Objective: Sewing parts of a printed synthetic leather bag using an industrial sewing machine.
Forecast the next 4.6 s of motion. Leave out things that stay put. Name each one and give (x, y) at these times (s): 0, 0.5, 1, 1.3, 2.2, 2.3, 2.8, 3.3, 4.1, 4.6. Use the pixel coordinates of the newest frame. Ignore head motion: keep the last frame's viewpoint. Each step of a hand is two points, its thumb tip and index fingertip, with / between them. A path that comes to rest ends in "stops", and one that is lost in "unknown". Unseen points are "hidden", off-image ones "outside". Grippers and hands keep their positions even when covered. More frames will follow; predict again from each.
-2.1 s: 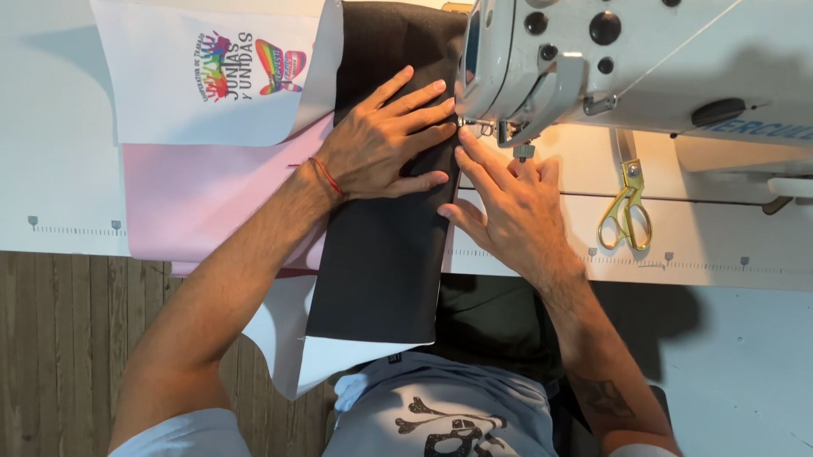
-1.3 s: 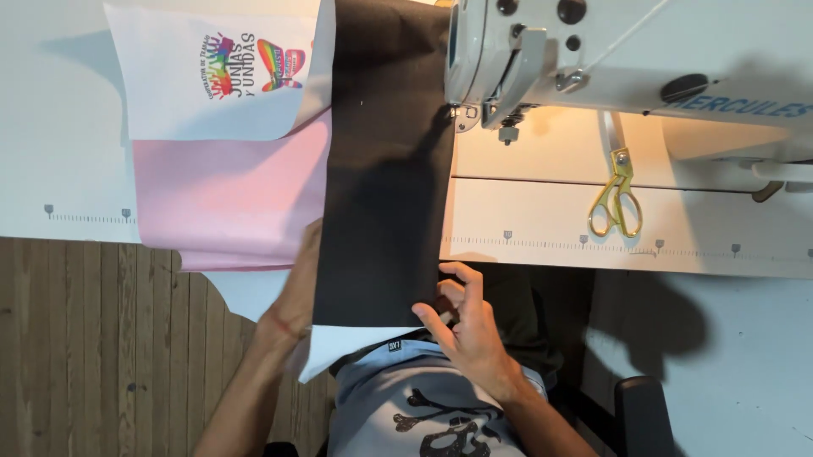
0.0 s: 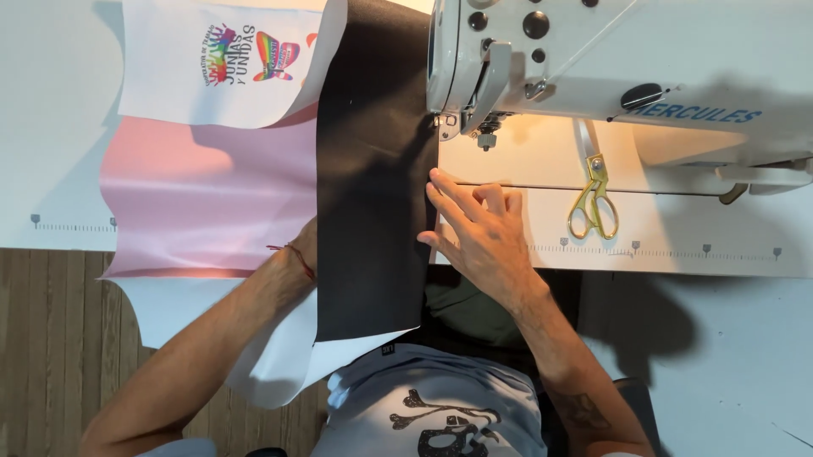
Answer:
black, pink and white printed synthetic leather bag piece: (302, 175) (302, 173) (307, 169) (307, 170) (306, 166) (305, 165) (304, 155) (304, 136) (303, 113) (304, 106)
left hand: (383, 222)/(399, 201) (342, 237)/(365, 196) (424, 228)/(435, 165) (424, 228)/(432, 168) (426, 233)/(425, 163) (428, 235)/(423, 164) (423, 225)/(426, 154) (422, 202)/(433, 139) (426, 164)/(423, 121) (427, 156)/(424, 112)
right hand: (421, 241)/(434, 191) (421, 248)/(438, 198) (424, 240)/(443, 197) (425, 249)/(447, 201) (426, 253)/(441, 211) (426, 253)/(441, 211) (428, 239)/(440, 198) (427, 226)/(443, 184) (431, 197)/(447, 160) (431, 190)/(448, 151)

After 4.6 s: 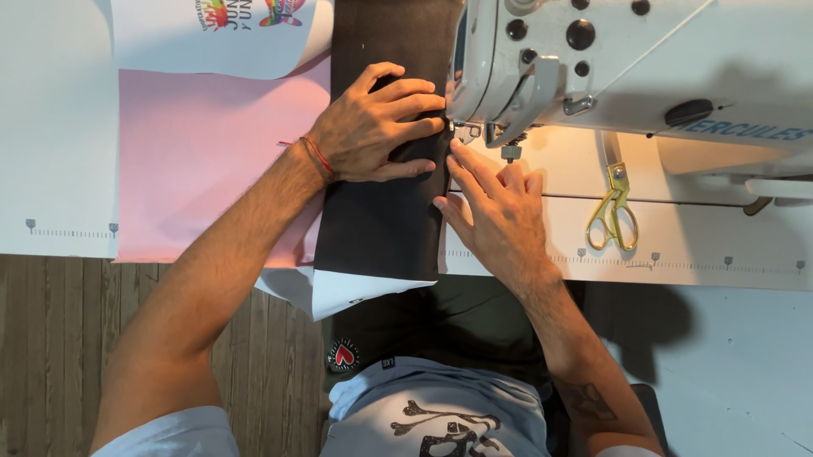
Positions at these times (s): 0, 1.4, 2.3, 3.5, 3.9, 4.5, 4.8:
black, pink and white printed synthetic leather bag piece: (307, 121) (315, 139) (308, 137) (312, 140) (311, 140) (312, 136) (309, 131)
left hand: (435, 171)/(433, 125) (390, 233)/(415, 225) (383, 235)/(396, 240) (425, 211)/(442, 187) (424, 229)/(443, 190) (422, 236)/(442, 190) (419, 239)/(439, 192)
right hand: (440, 206)/(458, 166) (438, 296)/(446, 263) (430, 266)/(444, 225) (424, 271)/(449, 216) (431, 269)/(449, 224) (431, 274)/(449, 220) (440, 274)/(449, 224)

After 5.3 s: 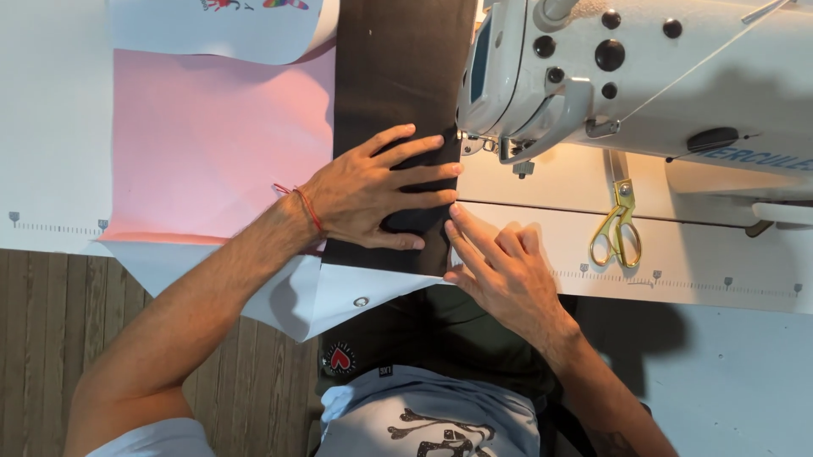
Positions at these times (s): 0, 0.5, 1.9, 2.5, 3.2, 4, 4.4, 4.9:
black, pink and white printed synthetic leather bag piece: (313, 129) (314, 119) (316, 100) (319, 102) (321, 105) (320, 94) (320, 83) (324, 75)
left hand: (423, 250)/(444, 198) (426, 231)/(450, 178) (440, 207)/(447, 172) (442, 242)/(444, 216) (441, 231)/(446, 198) (448, 221)/(451, 180) (449, 205)/(451, 167) (452, 194)/(455, 154)
right hand: (447, 279)/(456, 228) (443, 268)/(460, 209) (444, 244)/(464, 174) (453, 257)/(467, 212) (438, 258)/(460, 215) (436, 246)/(465, 202) (437, 233)/(467, 184) (437, 225)/(469, 171)

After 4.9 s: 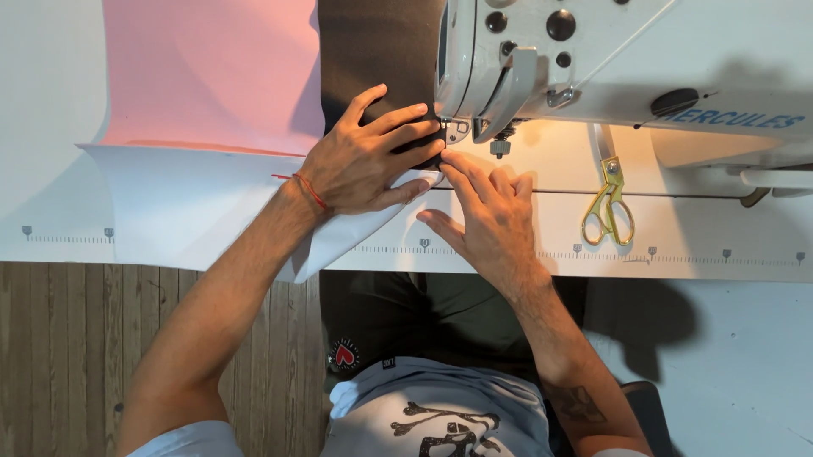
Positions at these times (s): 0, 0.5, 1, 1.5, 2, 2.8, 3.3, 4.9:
black, pink and white printed synthetic leather bag piece: (299, 79) (295, 78) (299, 77) (303, 77) (302, 69) (300, 75) (300, 73) (286, 62)
left hand: (433, 187)/(434, 149) (437, 184)/(434, 155) (432, 184)/(434, 165) (433, 184)/(437, 160) (432, 172)/(435, 150) (433, 160)/(434, 143) (430, 154)/(427, 147) (431, 162)/(432, 126)
right hand: (421, 219)/(449, 163) (424, 207)/(446, 156) (440, 205)/(455, 154) (434, 200)/(451, 156) (443, 205)/(460, 149) (692, 212)/(749, 186) (691, 211)/(741, 193) unknown

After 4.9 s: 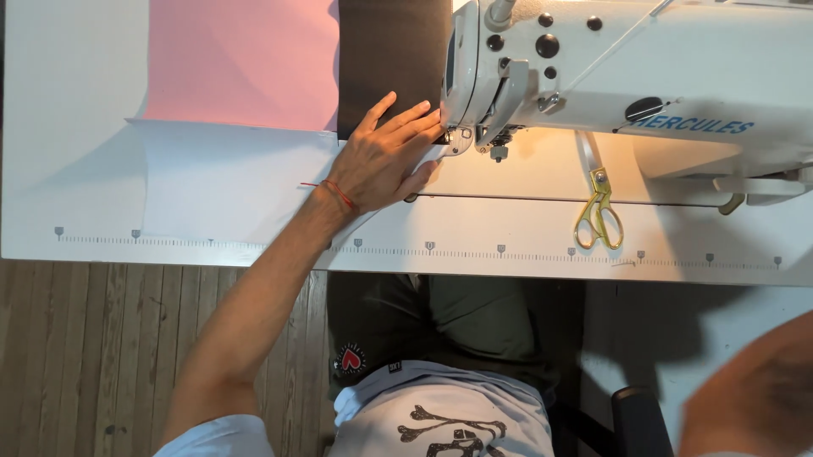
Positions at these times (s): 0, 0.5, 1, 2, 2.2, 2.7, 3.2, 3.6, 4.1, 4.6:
black, pink and white printed synthetic leather bag piece: (311, 70) (311, 81) (312, 81) (251, 100) (194, 138) (188, 140) (189, 142) (183, 146) (112, 112) (124, 105)
gold-handled scissors: (598, 194) (598, 194) (598, 194) (577, 201) (559, 230) (368, 284) (340, 240) (342, 245) (354, 267) (366, 269)
left hand: (436, 163)/(438, 131) (430, 169)/(434, 131) (428, 166)/(431, 130) (381, 182)/(375, 143) (327, 212)/(320, 176) (307, 232)/(304, 208) (306, 238)/(303, 210) (303, 250)/(299, 223) (146, 282)/(171, 264) (311, 87)/(316, 54)

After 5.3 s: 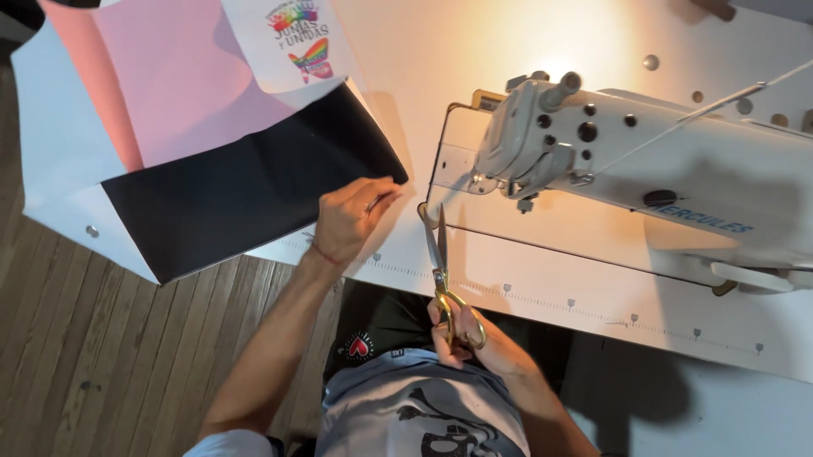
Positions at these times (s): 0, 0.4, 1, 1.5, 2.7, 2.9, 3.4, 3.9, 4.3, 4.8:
black, pink and white printed synthetic leather bag piece: (216, 127) (204, 147) (208, 149) (215, 147) (327, 190) (332, 226) (314, 260) (308, 280) (297, 288) (298, 301)
gold-handled scissors: (442, 284) (409, 296) (404, 289) (550, 309) (593, 326) stops
left hand: (397, 195)/(392, 186) (379, 223)/(374, 215) (370, 248)/(365, 240) (194, 342)/(182, 344) (264, 365)/(276, 322) (292, 377)/(322, 326) (346, 322)/(352, 286) (330, 305)/(332, 283) (319, 301)/(319, 284) (302, 328)/(301, 316)
right hand: (476, 306)/(439, 326) (459, 305)/(430, 332) (445, 314)/(426, 324) (565, 342)/(550, 321) (415, 300)/(412, 262) (401, 280)/(391, 266) (333, 310)/(334, 284) (288, 319)/(291, 269) (275, 349)/(280, 276) (280, 345)/(300, 292)

